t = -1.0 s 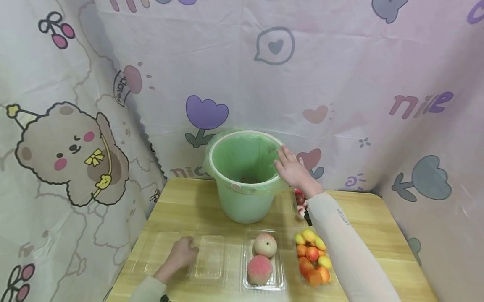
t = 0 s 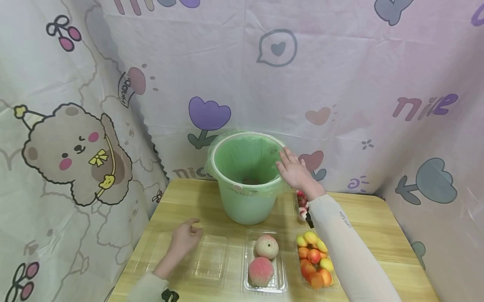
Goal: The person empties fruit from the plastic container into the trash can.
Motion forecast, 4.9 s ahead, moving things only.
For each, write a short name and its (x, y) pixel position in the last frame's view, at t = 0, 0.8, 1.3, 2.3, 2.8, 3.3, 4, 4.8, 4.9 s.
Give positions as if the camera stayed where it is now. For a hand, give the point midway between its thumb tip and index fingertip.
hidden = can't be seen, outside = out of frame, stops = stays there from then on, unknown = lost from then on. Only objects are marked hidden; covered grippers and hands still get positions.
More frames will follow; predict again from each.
large clear plastic tray: (265, 263) (265, 263) (265, 263) (265, 263) (265, 262) (263, 262) (258, 254) (251, 240) (251, 239)
pale cream peach: (266, 247) (266, 247) (266, 247) (266, 247) (266, 247) (266, 246) (260, 240) (252, 223) (252, 222)
pink peach: (261, 272) (261, 272) (261, 272) (261, 272) (261, 272) (260, 271) (254, 267) (245, 252) (245, 250)
left hand: (194, 228) (230, 239) (238, 248) (243, 255) (244, 256) (244, 255) (240, 251) (229, 235) (228, 234)

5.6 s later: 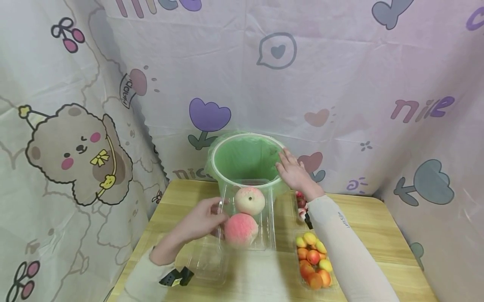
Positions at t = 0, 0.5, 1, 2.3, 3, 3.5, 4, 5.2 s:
large clear plastic tray: (247, 216) (246, 200) (242, 174) (230, 147) (231, 142) stops
pale cream peach: (250, 200) (249, 186) (243, 162) (231, 135) (236, 132) (240, 131) (240, 130) (256, 182)
pink peach: (241, 231) (240, 216) (239, 189) (230, 159) (230, 155) (231, 152) (230, 151) (235, 148)
left hand: (224, 212) (223, 198) (218, 174) (205, 143) (208, 137) (212, 133) stops

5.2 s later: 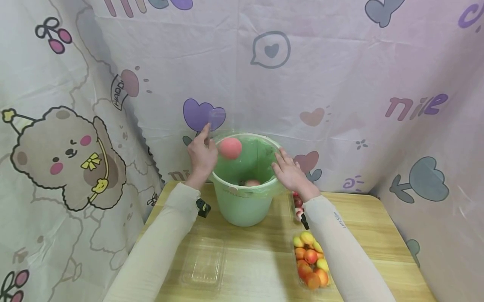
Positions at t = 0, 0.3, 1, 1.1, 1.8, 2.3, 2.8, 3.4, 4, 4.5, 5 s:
large clear plastic tray: (226, 139) (227, 140) (229, 138) (229, 138) (225, 141) (222, 146) (224, 153) (234, 161) (244, 180) (245, 197) (247, 214)
left hand: (204, 131) (206, 132) (208, 129) (208, 128) (201, 132) (195, 139) (196, 145) (207, 154) (215, 172) (217, 188) (217, 203)

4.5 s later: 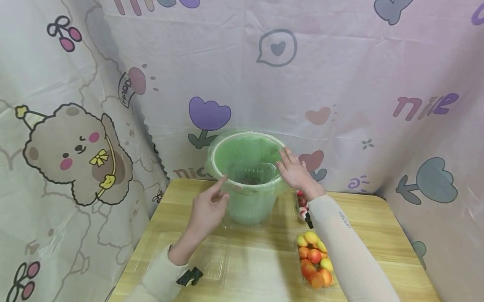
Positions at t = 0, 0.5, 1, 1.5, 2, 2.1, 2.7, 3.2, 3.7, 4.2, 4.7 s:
large clear plastic tray: (250, 195) (252, 212) (258, 229) (262, 238) (260, 246) (259, 249) (263, 256) (265, 258) stops
left hand: (222, 186) (222, 200) (234, 217) (242, 227) (244, 236) (245, 239) (246, 246) stops

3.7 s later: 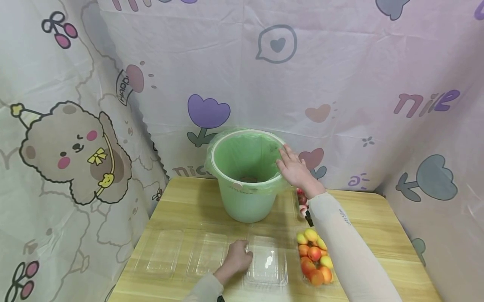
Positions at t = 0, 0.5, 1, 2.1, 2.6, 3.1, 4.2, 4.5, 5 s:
left hand: (245, 250) (245, 250) (245, 247) (207, 152) (220, 151) stops

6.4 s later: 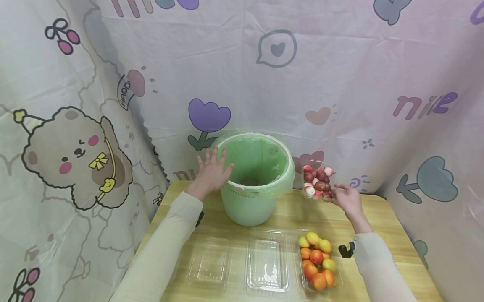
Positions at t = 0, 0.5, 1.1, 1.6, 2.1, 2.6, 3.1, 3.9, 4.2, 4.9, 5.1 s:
small clear plastic tray: (318, 181) (320, 169) (317, 156) (309, 150) (296, 144) (282, 141) (274, 141) (269, 143) stops
bunch of small red and white fruits: (318, 182) (320, 169) (317, 156) (309, 150) (295, 143) (282, 142) (273, 145) (269, 145) (267, 154) (271, 155) (271, 155)
right hand: (332, 188) (335, 174) (334, 159) (326, 151) (314, 145) (299, 140) (290, 138) (281, 138) stops

